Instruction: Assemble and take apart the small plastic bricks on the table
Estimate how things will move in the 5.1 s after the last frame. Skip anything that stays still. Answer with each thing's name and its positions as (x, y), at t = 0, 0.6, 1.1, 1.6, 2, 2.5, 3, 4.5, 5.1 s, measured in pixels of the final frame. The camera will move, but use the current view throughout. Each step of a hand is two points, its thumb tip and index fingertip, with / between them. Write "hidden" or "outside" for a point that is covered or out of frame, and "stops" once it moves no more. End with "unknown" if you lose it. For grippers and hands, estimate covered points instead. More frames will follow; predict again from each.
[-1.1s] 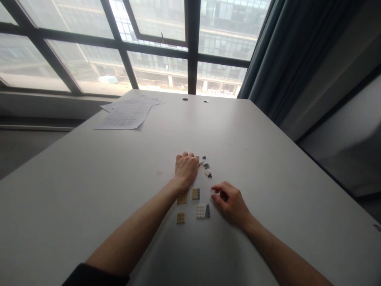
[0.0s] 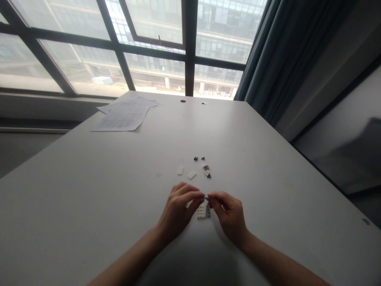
narrow blue-gray plate: (206, 197) (213, 197) (214, 207) (212, 209) stops
smooth white tile: (192, 175) (192, 175) (192, 175) (192, 175) (192, 175) (192, 175) (194, 175) (215, 204) (208, 216)
left hand: (202, 199)/(205, 198) (202, 207)/(206, 200) (209, 228)/(211, 220) (207, 226)/(209, 220) (207, 225)/(209, 220) (197, 201)/(199, 197) (195, 174)/(191, 176) (214, 203)/(211, 205) (178, 182)/(178, 169)
right hand: (212, 200)/(208, 198) (217, 202)/(214, 204) (219, 214)/(214, 206) (213, 217)/(211, 206) (212, 217)/(211, 207) (214, 203)/(212, 193) (217, 196)/(215, 190) (215, 208)/(215, 197) (194, 243)/(192, 227)

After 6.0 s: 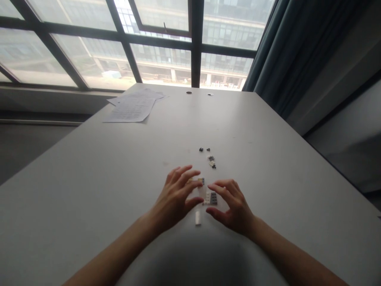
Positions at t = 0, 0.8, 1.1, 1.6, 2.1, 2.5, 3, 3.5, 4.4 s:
smooth white tile: hidden (192, 185) (209, 205) (222, 185) (207, 214) (206, 215) (207, 214) stops
left hand: (201, 195)/(201, 184) (186, 190)/(197, 188) (208, 211)/(208, 198) (204, 212)/(202, 196) (200, 220)/(197, 210) (200, 224)/(195, 213) (203, 222)/(199, 211) (205, 222)/(202, 209) (192, 201)/(188, 208)
right hand: (208, 210)/(208, 188) (212, 210)/(208, 196) (208, 220)/(207, 198) (226, 182)/(215, 191) (210, 224)/(209, 212) (208, 227)/(209, 213) (210, 221)/(211, 212) (210, 222)/(211, 211) (209, 159)/(213, 157)

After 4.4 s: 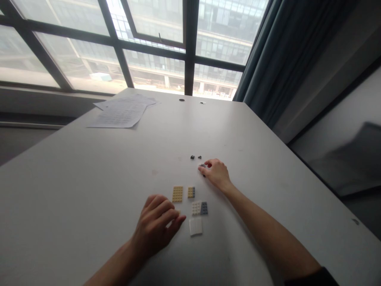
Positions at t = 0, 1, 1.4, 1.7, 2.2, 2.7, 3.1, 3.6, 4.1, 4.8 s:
small gray brick: hidden (206, 166) (213, 173) (210, 189) (209, 193) (212, 192) stops
small gray brick: (202, 165) (202, 165) (202, 165) (202, 165) (202, 165) (202, 165) (202, 165) (201, 165) (198, 165) (194, 167)
left hand: (181, 214)/(177, 221) (179, 210)/(176, 218) (186, 204)/(187, 201) (206, 194)/(209, 187) (206, 193)/(209, 192) (202, 191)/(203, 192) (189, 175)/(190, 172) (203, 164)/(199, 168) (199, 164)/(198, 167) (190, 164)/(190, 165)
right hand: (201, 167)/(205, 165) (207, 165)/(207, 167) (216, 174)/(212, 175) (212, 187)/(209, 193) (209, 193)/(208, 193) (216, 191)/(209, 192) (211, 194)/(210, 190) (212, 194)/(210, 186) (212, 192)/(210, 186) (214, 190)/(211, 186)

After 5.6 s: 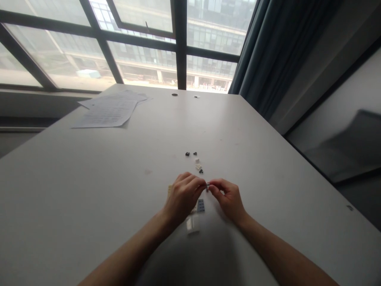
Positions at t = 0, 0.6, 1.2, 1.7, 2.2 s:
right hand: (211, 187)/(209, 187) (208, 187)/(205, 184) (211, 184)/(211, 177) (209, 190)/(205, 184) (209, 190)/(206, 184)

